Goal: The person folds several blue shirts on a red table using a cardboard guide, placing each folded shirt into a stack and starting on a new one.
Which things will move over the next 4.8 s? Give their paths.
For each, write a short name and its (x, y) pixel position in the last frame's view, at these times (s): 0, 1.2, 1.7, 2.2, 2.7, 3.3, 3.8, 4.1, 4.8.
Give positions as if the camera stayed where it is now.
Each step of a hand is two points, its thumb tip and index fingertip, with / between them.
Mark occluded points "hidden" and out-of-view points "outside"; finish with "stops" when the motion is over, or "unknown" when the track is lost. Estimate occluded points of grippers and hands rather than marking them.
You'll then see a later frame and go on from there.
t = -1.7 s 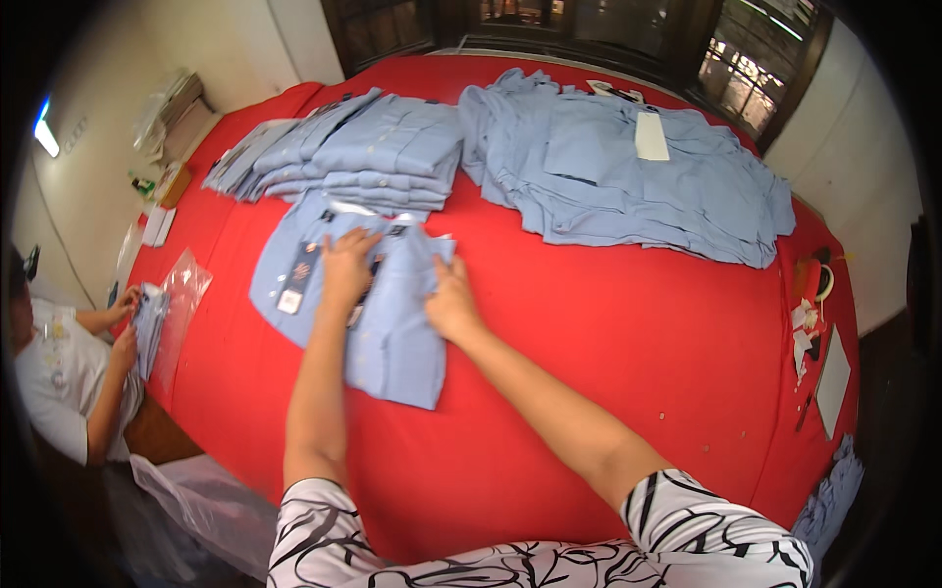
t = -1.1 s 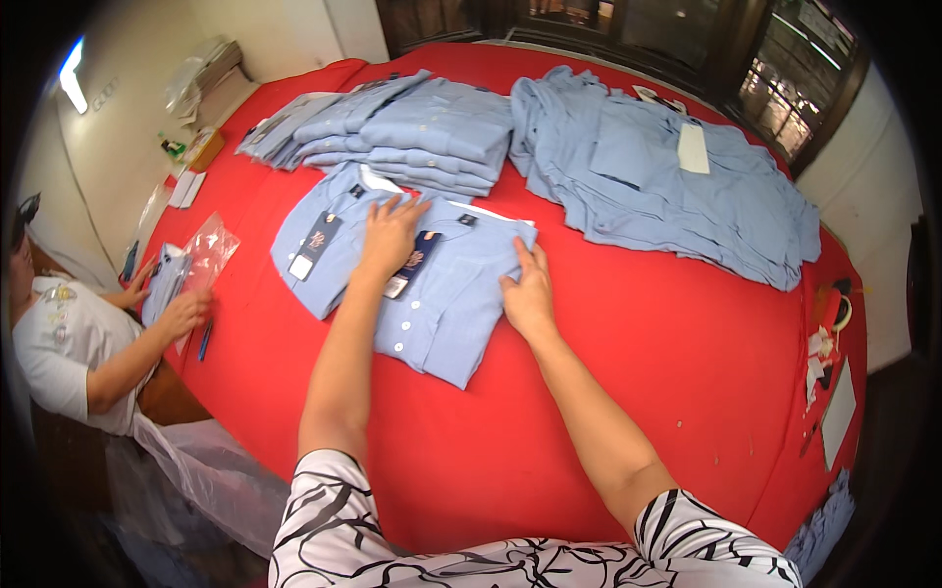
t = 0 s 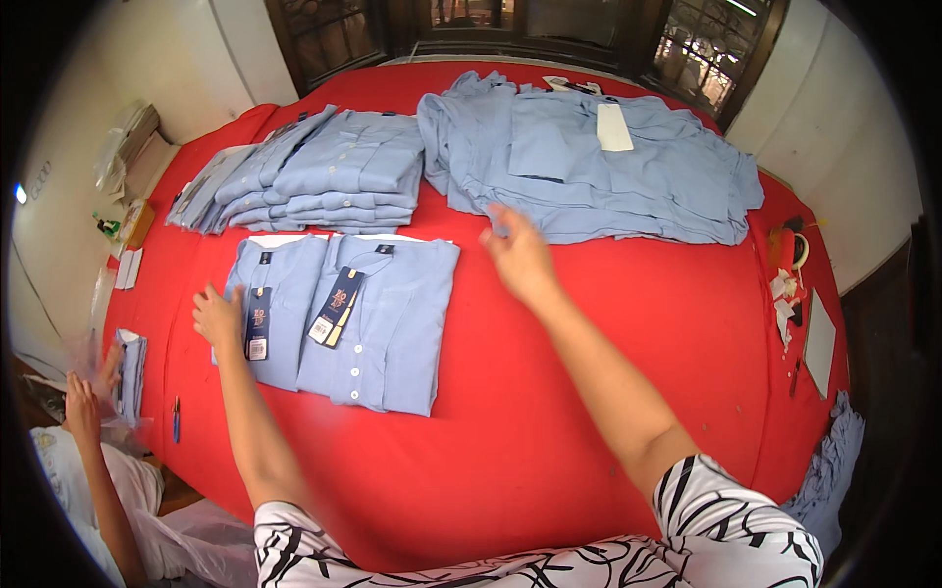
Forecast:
light blue shirt with hang tags: (589, 154) (623, 445) (645, 475) (785, 394) (602, 426) (627, 444) (609, 406) (608, 401) (627, 430)
left hand: (242, 281)/(214, 281) (471, 466)/(457, 443) (467, 516)/(465, 482) unknown
right hand: (488, 235)/(497, 206) (647, 468)/(650, 451) (787, 440)/(774, 430) (890, 378)/(893, 359) (749, 497)/(756, 476) (736, 452)/(745, 436) (723, 295)/(735, 277) (719, 297)/(730, 275) (750, 468)/(766, 447)

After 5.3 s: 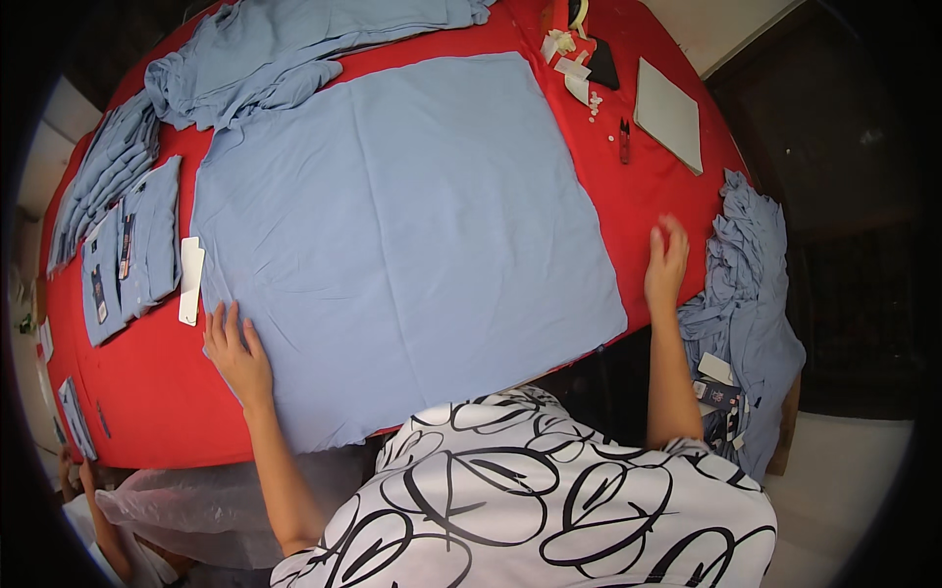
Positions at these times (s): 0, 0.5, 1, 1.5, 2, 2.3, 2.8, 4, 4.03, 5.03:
light blue shirt with hang tags: (405, 243) (367, 235) (347, 258) (330, 296) (383, 273) (378, 270) (378, 270) (381, 270) (381, 267) (351, 286)
beige cardboard sheet: (668, 115) (683, 116) (667, 69) (295, 176) (285, 262) (280, 268) (268, 274) (268, 270) (268, 271) (336, 309)
left hand: (245, 322)/(231, 302) (247, 324)/(228, 308) (210, 286)/(187, 276) (206, 294)/(192, 288) (174, 318)/(168, 317) (170, 346)/(151, 356) (289, 318)/(259, 302) (278, 290)/(238, 268) (277, 291)/(237, 269) (255, 301)/(226, 284)
right hand: (652, 231)/(659, 218) (631, 112)/(652, 119) (698, 90)/(701, 81) (377, 120)/(357, 98) (320, 183)/(306, 180) (306, 186)/(291, 184) (304, 183)/(288, 185) (300, 172)/(290, 165) (298, 166)/(288, 157) (239, 269)/(220, 246)

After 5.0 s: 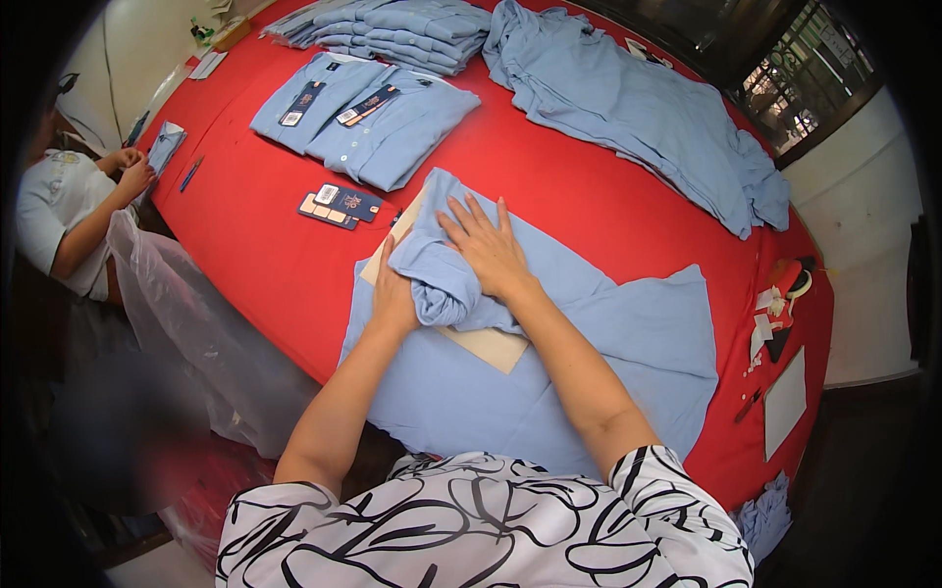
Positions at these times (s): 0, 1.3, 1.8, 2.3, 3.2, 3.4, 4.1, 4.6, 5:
light blue shirt with hang tags: (537, 353) (556, 375) (547, 373) (534, 382) (523, 363) (525, 361) (524, 361) (519, 326) (553, 323)
beige cardboard sheet: (493, 345) (436, 307) (436, 307) (436, 307) (436, 307) (436, 307) (433, 302) (423, 247) (415, 199)
left hand: (436, 272)/(426, 234) (436, 263)/(444, 234) (436, 266)/(433, 252) (428, 299)/(438, 257) (432, 297)/(443, 252) (428, 296)/(442, 252) (430, 293)/(437, 255) (435, 199)/(435, 225) (436, 248)/(433, 232)
right hand: (452, 239)/(452, 205) (705, 349)/(722, 341) (693, 441)/(700, 429) (505, 332)/(514, 298) (646, 375)/(657, 357) (603, 353)/(619, 341) (432, 422)/(433, 394) (543, 237)/(558, 228) (591, 481)/(602, 469)

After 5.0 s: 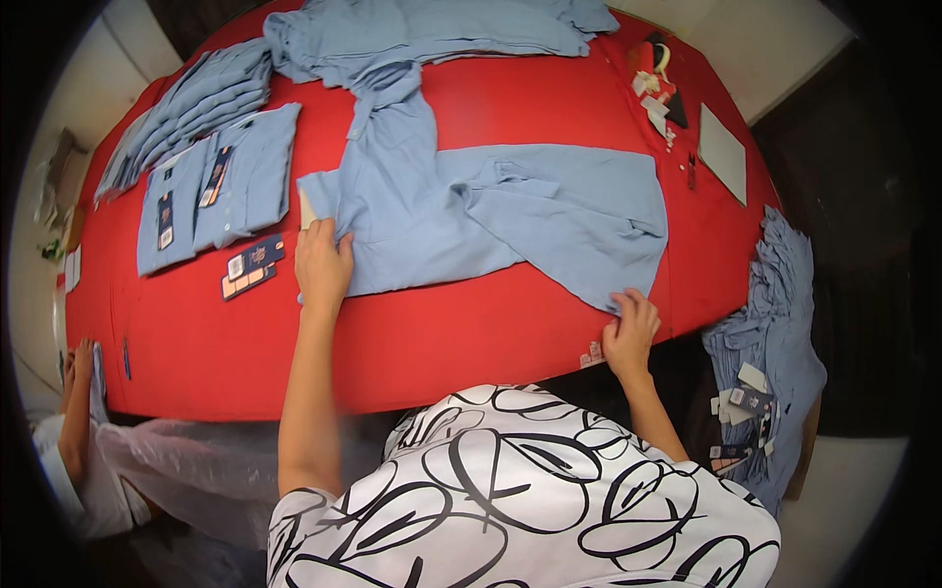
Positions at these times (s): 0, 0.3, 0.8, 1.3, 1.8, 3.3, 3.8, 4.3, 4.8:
light blue shirt with hang tags: (478, 218) (480, 213) (473, 219) (455, 214) (430, 217) (469, 220) (469, 225) (432, 219) (434, 220)
left hand: (346, 238)/(334, 229) (349, 228)/(341, 218) (326, 221)/(317, 218) (331, 221)/(323, 214) (342, 230)/(324, 198) (511, 239)/(514, 201) (513, 242)/(514, 205) (489, 222)/(493, 193) (502, 229)/(502, 209)
right hand: (616, 314)/(616, 298) (684, 217)/(684, 205) (658, 175)/(665, 175) (600, 164)/(614, 149) (363, 64)/(373, 52) (647, 221)/(669, 220) (650, 231)/(665, 227) (519, 246)/(520, 213) (588, 215)/(593, 212)

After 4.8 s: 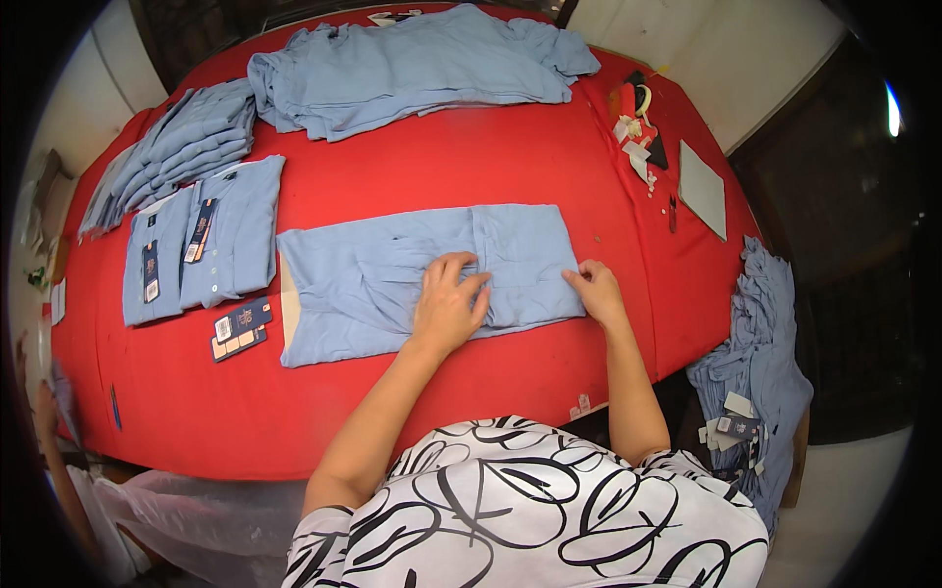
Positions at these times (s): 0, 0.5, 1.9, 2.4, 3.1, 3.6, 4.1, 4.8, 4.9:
light blue shirt with hang tags: (419, 282) (362, 273) (460, 271) (463, 275) (465, 275) (483, 294) (455, 308) (466, 316) (475, 320)
beige cardboard sheet: (289, 303) hidden (458, 354) (475, 350) (474, 356) (483, 360) (444, 218) (465, 230) (478, 235)
left hand: (487, 293)/(487, 273) (315, 268)/(311, 260) (415, 338)/(399, 329) (419, 347)/(406, 344) (416, 353)/(393, 351) (380, 344)/(385, 312) (387, 221)/(387, 231) (417, 247)/(416, 234) (416, 254)/(420, 247)
right hand: (570, 269)/(575, 265) (446, 283)/(439, 279) (506, 339)/(490, 327) (530, 328)/(533, 318) (533, 331)/(550, 311) (592, 312)/(576, 275) (516, 220)/(512, 220) (527, 247)/(518, 237) (543, 256)/(534, 245)

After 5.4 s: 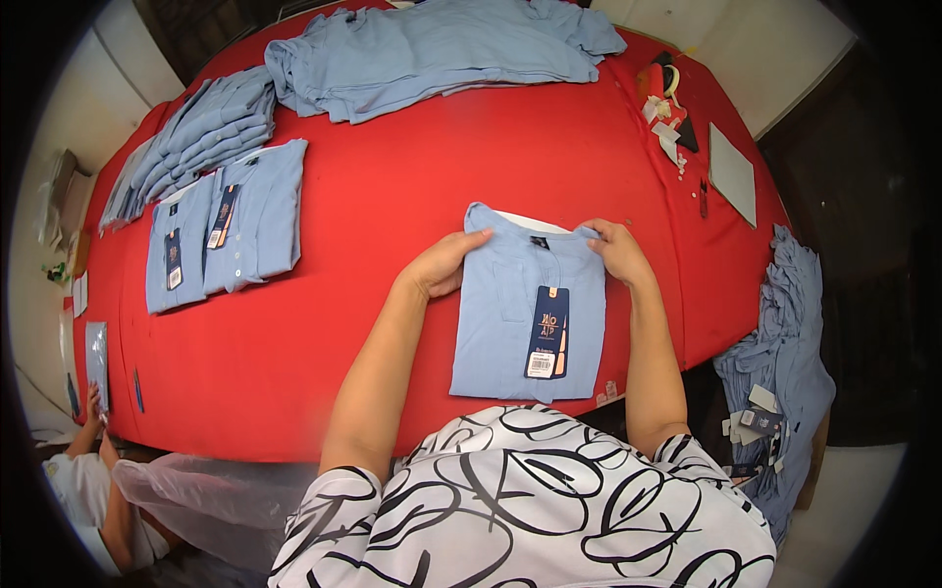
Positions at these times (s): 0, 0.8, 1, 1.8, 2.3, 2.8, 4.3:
folded light blue buttoned shirt: (253, 216) (253, 216) (256, 228) (270, 278) (322, 314) hidden hidden
light blue shirt with hang tags: (531, 309) (417, 246) (263, 221) (266, 218) (305, 242) (354, 266) (170, 224)
beige cardboard sheet: (530, 222) (392, 173) (225, 124) (250, 148) (284, 168) (328, 186) (165, 166)
left hand: (494, 233)/(503, 241) (341, 225)/(330, 186) (191, 173)/(192, 144) (216, 175)/(216, 179) (262, 224)/(254, 256) (288, 241)/(308, 253) (165, 193)/(163, 180)
right hand: (589, 243)/(579, 231) (503, 202)/(475, 161) (318, 138)/(307, 106) (288, 208)/(310, 172) (351, 243)/(352, 198) (409, 263)/(403, 214) (378, 78)/(385, 82)

